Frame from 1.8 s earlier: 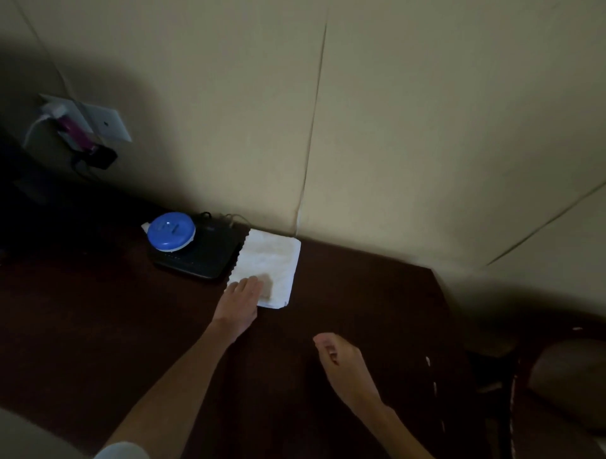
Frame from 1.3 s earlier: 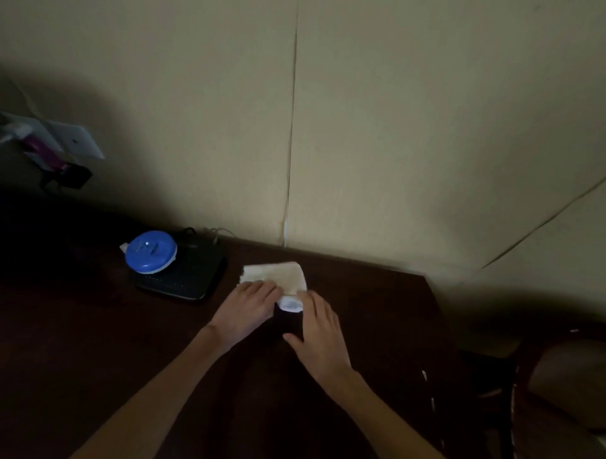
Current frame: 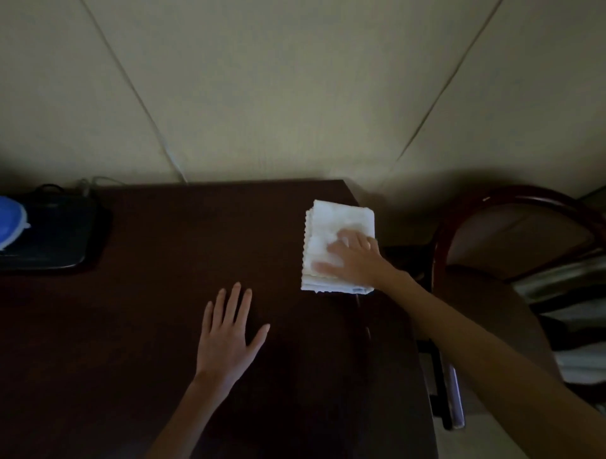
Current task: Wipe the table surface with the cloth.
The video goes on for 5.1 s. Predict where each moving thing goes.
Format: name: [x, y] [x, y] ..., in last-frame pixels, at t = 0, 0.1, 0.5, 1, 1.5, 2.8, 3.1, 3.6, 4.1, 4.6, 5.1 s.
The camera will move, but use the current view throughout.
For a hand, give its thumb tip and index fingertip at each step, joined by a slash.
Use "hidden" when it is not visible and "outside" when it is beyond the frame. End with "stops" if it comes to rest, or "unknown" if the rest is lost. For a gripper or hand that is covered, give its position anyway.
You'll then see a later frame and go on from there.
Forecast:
white cloth with scalloped edge: [338, 247] [338, 247] [358, 322] [354, 257] [372, 307] [382, 419] [349, 264] [372, 436] [361, 352] [354, 315] [334, 280]
left hand: [265, 324]/[247, 292] [267, 326]/[247, 293] [266, 328]/[246, 295] [266, 326]/[245, 294] [267, 325]/[245, 294] [267, 325]/[245, 295] [266, 325]/[244, 296] [266, 325]/[245, 294] [265, 326]/[244, 294] [262, 325]/[246, 294] [242, 336]/[228, 302]
right hand: [315, 267]/[328, 245] [309, 244]/[325, 226] [330, 333]/[339, 298] [335, 263]/[338, 239] [355, 312]/[350, 285] [367, 431]/[358, 389] [334, 267]/[336, 243] [360, 454]/[348, 406] [350, 356]/[348, 323] [338, 324]/[346, 288] [311, 288]/[317, 254]

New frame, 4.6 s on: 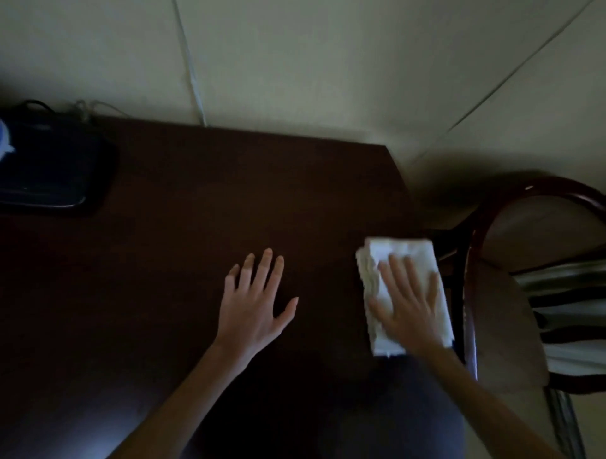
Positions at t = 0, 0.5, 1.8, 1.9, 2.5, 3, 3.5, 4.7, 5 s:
white cloth with scalloped edge: [403, 296] [380, 251] [366, 308] [371, 313] [370, 358] [370, 373] outside [444, 317] [465, 193]
left hand: [293, 297]/[275, 261] [272, 307]/[256, 269] [174, 333]/[169, 289] [179, 332]/[172, 289] [341, 360]/[324, 328] [334, 359]/[331, 349] outside/[471, 412] [344, 298]/[326, 261] [218, 259]/[208, 224]
right hand: [372, 303]/[383, 265] [347, 261]/[356, 225] [330, 309]/[360, 266] [330, 316]/[363, 276] [375, 340]/[363, 352] [438, 360]/[421, 362] [488, 412]/[399, 361] [493, 307]/[495, 309] [454, 185]/[478, 160]

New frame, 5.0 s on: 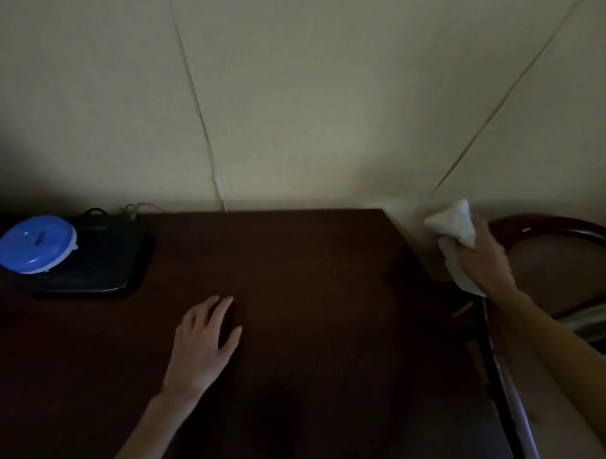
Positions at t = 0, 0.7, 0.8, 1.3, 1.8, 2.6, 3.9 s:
white cloth with scalloped edge: [456, 241] [380, 236] [377, 237] outside [362, 278] outside [202, 416]
left hand: [241, 325]/[231, 294] [250, 324]/[236, 298] [250, 323]/[236, 297] [251, 325]/[234, 297] [250, 325]/[233, 298] [225, 350]/[216, 314] [125, 338]/[135, 313]
right hand: [444, 236]/[460, 213] [349, 224]/[368, 208] [345, 230]/[358, 209] outside [330, 279]/[335, 249] outside [162, 432]/[167, 377]

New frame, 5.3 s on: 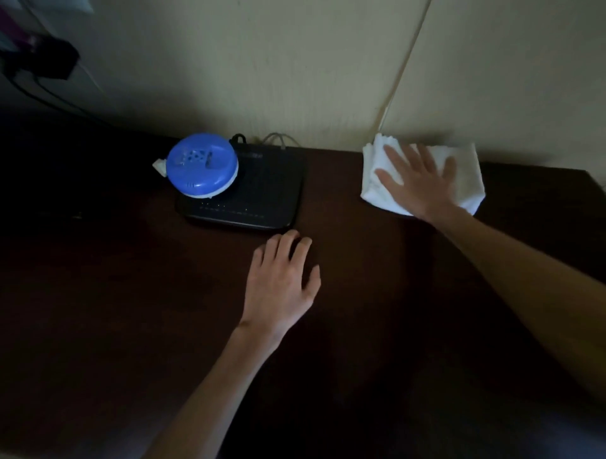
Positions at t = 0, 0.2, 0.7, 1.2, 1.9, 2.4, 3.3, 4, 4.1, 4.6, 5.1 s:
white cloth with scalloped edge: [422, 178] [450, 282] [559, 431] [549, 229] outside outside outside outside outside outside outside
left hand: [313, 267]/[304, 240] [318, 274]/[306, 241] [412, 303]/[407, 268] [452, 300]/[437, 265] [502, 316]/[491, 278] [507, 319]/[492, 276] [416, 331]/[422, 301] outside outside outside outside
right hand: [382, 170]/[392, 146] [401, 289]/[406, 246] [492, 444]/[492, 375] [506, 221]/[515, 190] [566, 304]/[570, 263] [574, 294]/[583, 256] outside outside outside outside outside

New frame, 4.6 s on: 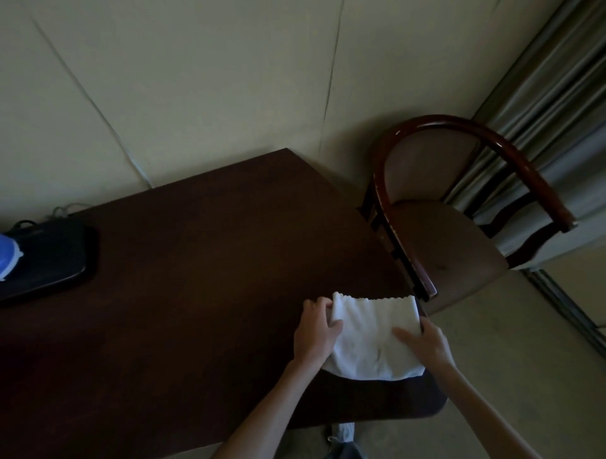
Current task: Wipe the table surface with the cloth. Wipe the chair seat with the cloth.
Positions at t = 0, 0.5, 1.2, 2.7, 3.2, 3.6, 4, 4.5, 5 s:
white cloth with scalloped edge: [375, 337] [364, 339] [426, 315] [547, 220] [577, 204] [604, 177] outside [589, 218] [550, 227]
left hand: [343, 318]/[335, 304] [323, 311]/[320, 304] [422, 312]/[407, 297] [532, 208]/[525, 215] [563, 201]/[550, 197] [588, 150]/[589, 147] outside/[597, 135] [572, 204]/[512, 206] [548, 233]/[520, 217]
right hand: [393, 329]/[403, 326] [388, 333]/[395, 324] [425, 312]/[437, 296] [563, 197]/[534, 215] [597, 196]/[589, 196] outside/[599, 182] outside/[598, 170] [599, 185]/[580, 186] [567, 234]/[543, 209]

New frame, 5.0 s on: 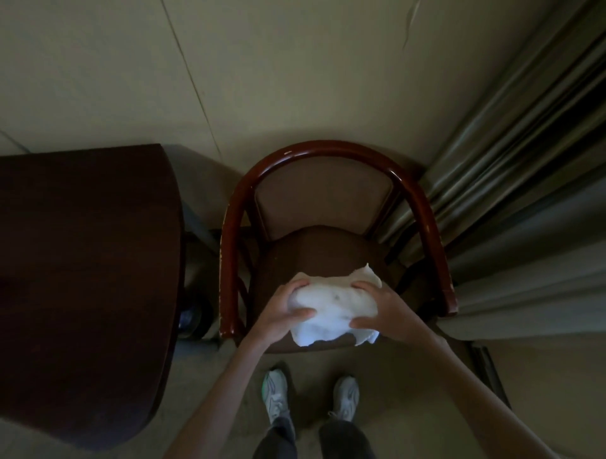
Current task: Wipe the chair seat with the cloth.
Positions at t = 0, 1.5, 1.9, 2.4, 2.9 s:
white cloth with scalloped edge: [334, 306] [383, 264] [371, 279] [280, 263] [338, 246]
left hand: [317, 311]/[310, 283] [281, 286]/[275, 271] [273, 274]/[273, 266] [264, 300]/[261, 293] [271, 285]/[268, 287]
right hand: [346, 320]/[350, 282] [385, 271]/[388, 261] [355, 272]/[365, 272] [261, 274]/[263, 266] [322, 245]/[327, 248]

